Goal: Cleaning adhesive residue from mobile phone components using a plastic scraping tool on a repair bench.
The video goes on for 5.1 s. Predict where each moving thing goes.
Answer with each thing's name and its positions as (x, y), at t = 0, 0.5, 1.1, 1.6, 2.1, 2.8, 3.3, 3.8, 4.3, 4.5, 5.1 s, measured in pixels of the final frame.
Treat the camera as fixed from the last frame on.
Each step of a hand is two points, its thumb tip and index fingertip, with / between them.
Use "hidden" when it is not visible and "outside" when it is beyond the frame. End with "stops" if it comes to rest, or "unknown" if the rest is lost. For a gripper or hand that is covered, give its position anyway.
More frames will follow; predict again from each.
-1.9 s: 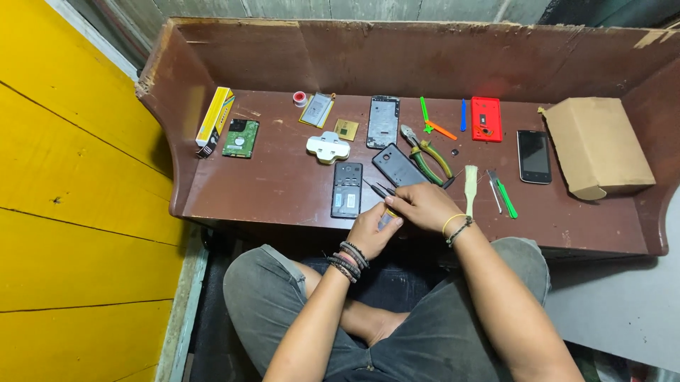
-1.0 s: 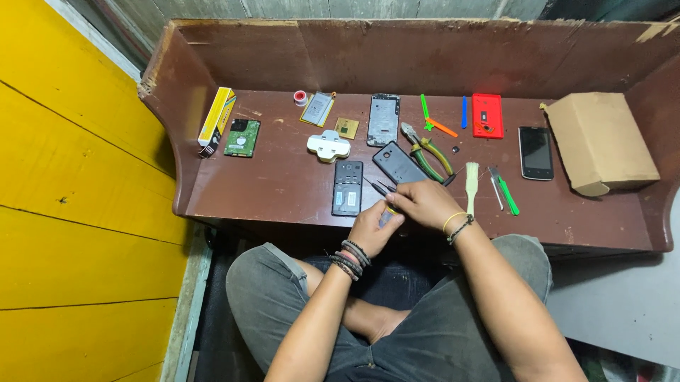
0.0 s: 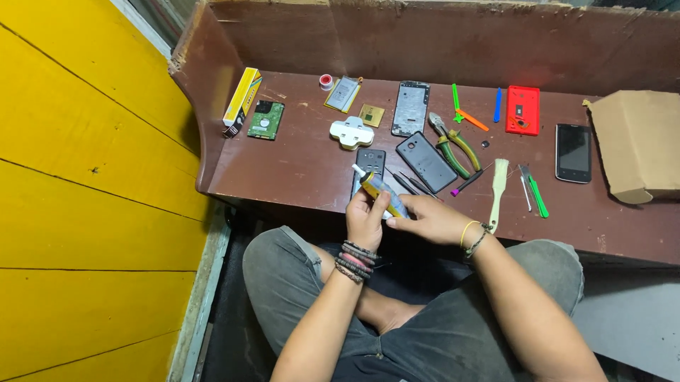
yellow T-7000 glue tube: (382, 194) (433, 164) (259, 149) (244, 150) (221, 151) (245, 147) (248, 162) stops
left hand: (388, 196)/(384, 188) (365, 195)/(368, 182) (272, 154)/(257, 152) (252, 162)/(234, 139) (239, 149)/(209, 143) (256, 157)/(235, 146) (353, 165)/(339, 147) (384, 180)/(359, 161) (385, 191)/(358, 162) (379, 193)/(353, 159) (376, 197)/(337, 159)
right hand: (392, 224)/(402, 221) (425, 195)/(424, 186) (407, 212)/(406, 193) (422, 200)/(422, 185) (422, 198)/(419, 180) (421, 199)/(420, 182) (428, 186)/(429, 173) (435, 207)/(437, 196) (426, 204)/(429, 190) (427, 204)/(430, 190) (411, 217)/(413, 194)

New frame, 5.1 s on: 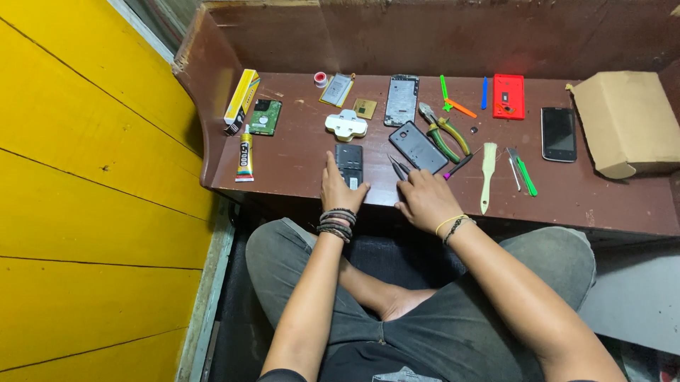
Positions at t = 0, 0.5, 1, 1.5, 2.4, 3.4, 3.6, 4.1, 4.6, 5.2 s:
black phone with open back: (350, 170) (371, 168) (375, 164) (379, 170) (378, 174) (371, 186) (374, 184) (380, 180) (384, 182) (377, 181)
green plastic scraping tool: (526, 176) (526, 176) (526, 176) (527, 175) (563, 176) (446, 220) (442, 220) (428, 208) (430, 209) (416, 214)
left hand: (367, 187)/(328, 152) (368, 168)/(367, 163) (367, 162)/(369, 149) (361, 163)/(384, 158) (362, 165)/(387, 161) (375, 189)/(370, 176) (373, 185)/(369, 179) (383, 183)/(369, 177) (385, 184)/(368, 172) (406, 194)/(414, 190)
right hand: (401, 205)/(402, 183) (405, 192)/(404, 173) (399, 193)/(395, 168) (534, 186)/(545, 174) (561, 191)/(553, 183) (447, 235)/(429, 213) (443, 238)/(424, 216) (430, 220)/(418, 204) (434, 218)/(424, 203) (427, 227)/(414, 219)

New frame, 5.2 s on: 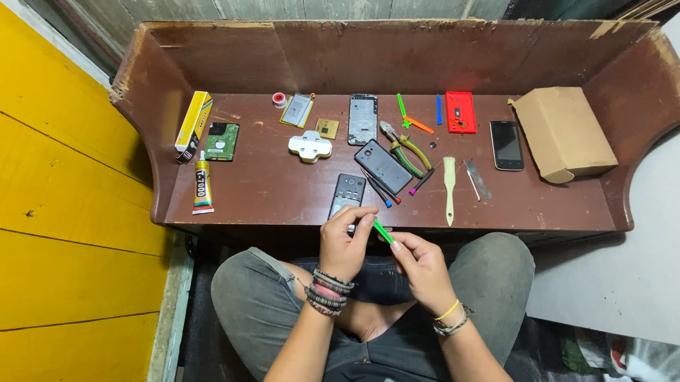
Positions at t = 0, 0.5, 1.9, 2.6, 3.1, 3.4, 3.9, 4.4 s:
green plastic scraping tool: (384, 232) (376, 242) (405, 235) (395, 244) (375, 241) (387, 237) (389, 255) (383, 264)
left hand: (372, 215)/(379, 211) (361, 227)/(363, 227) (371, 231)/(373, 226) (360, 239)/(361, 234) (344, 233)/(345, 230) (310, 221)/(319, 223) (356, 244)/(354, 234) (351, 249)/(352, 241)
right hand: (395, 244)/(382, 237) (389, 257)/(383, 231) (412, 239)/(402, 225) (395, 250)/(388, 238) (382, 248)/(373, 234) (395, 243)/(386, 229) (383, 265)/(383, 251) (377, 272)/(377, 260)

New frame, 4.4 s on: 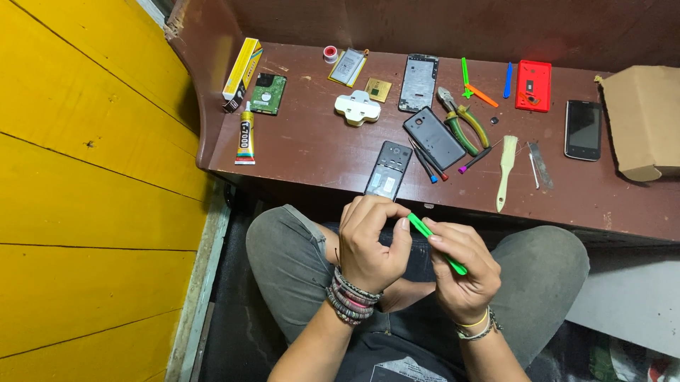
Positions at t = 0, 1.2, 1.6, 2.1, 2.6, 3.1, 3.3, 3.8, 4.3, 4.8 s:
green plastic scraping tool: (437, 244) (430, 243) (431, 236) (430, 235) (432, 227) (432, 225) (426, 228) (424, 227) (424, 229) (442, 230)
right hand: (426, 251)/(429, 239) (421, 255)/(424, 240) (430, 250)/(423, 229) (429, 242)/(417, 229) (430, 227)/(420, 219) (433, 226)/(419, 219) (425, 235)/(417, 220) (427, 242)/(419, 228) (423, 231)/(411, 226) (449, 234)/(438, 226)

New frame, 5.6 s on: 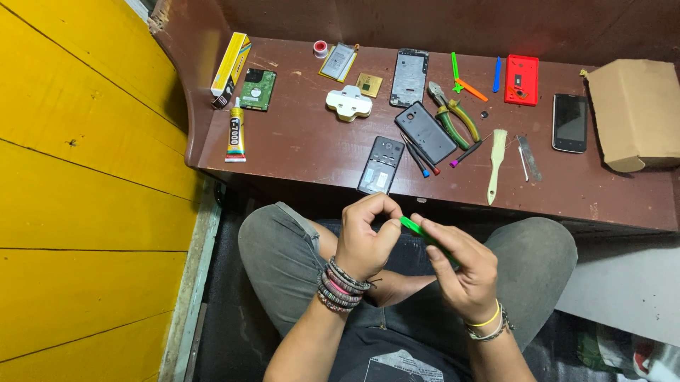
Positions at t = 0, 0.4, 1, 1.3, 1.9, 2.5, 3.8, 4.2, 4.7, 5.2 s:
green plastic scraping tool: (428, 240) (430, 240) (432, 235) (433, 235) (448, 236) (434, 239) (429, 233) (428, 237) (428, 235) (435, 231)
left hand: (394, 223)/(397, 223) (394, 224)/(399, 225) (397, 226)/(399, 230) (395, 223)/(398, 229) (409, 222)/(411, 220) (398, 216)/(404, 220) (402, 213)/(405, 211) (399, 213)/(404, 214) (398, 213)/(399, 215) (391, 211)/(396, 210)
right hand: (425, 250)/(422, 222) (431, 250)/(424, 225) (437, 232)/(424, 221) (420, 239)/(417, 225) (436, 234)/(429, 223) (425, 236)/(415, 228) (425, 235)/(414, 219) (425, 241)/(414, 225) (424, 238)/(411, 223) (435, 236)/(424, 220)

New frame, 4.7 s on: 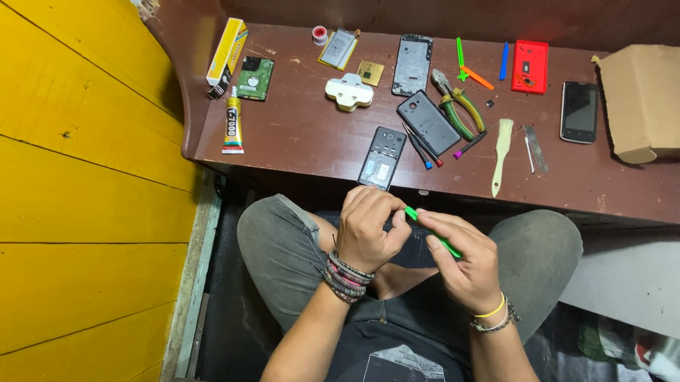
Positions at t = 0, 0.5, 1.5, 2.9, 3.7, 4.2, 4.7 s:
black phone with open back: (381, 158) (381, 158) (381, 158) (381, 158) (382, 152) (341, 141) (333, 143)
green plastic scraping tool: (433, 231) (441, 226) (426, 229) (340, 134) (390, 179) (364, 161) (405, 172)
orange plastic pry tool: (477, 77) (477, 77) (477, 77) (471, 70) (449, 167) (449, 169) (438, 174)
left hand: (403, 208)/(404, 210) (395, 206)/(401, 205) (392, 208)/(392, 211) (339, 139)/(334, 132) (398, 180)/(385, 174) (373, 169)/(357, 161) (401, 179)/(400, 175)
right hand: (430, 234)/(417, 218) (441, 232)/(430, 215) (422, 233)/(411, 216) (482, 73)/(488, 75) (450, 177)/(445, 166) (449, 178)/(446, 172) (434, 181)/(432, 174)

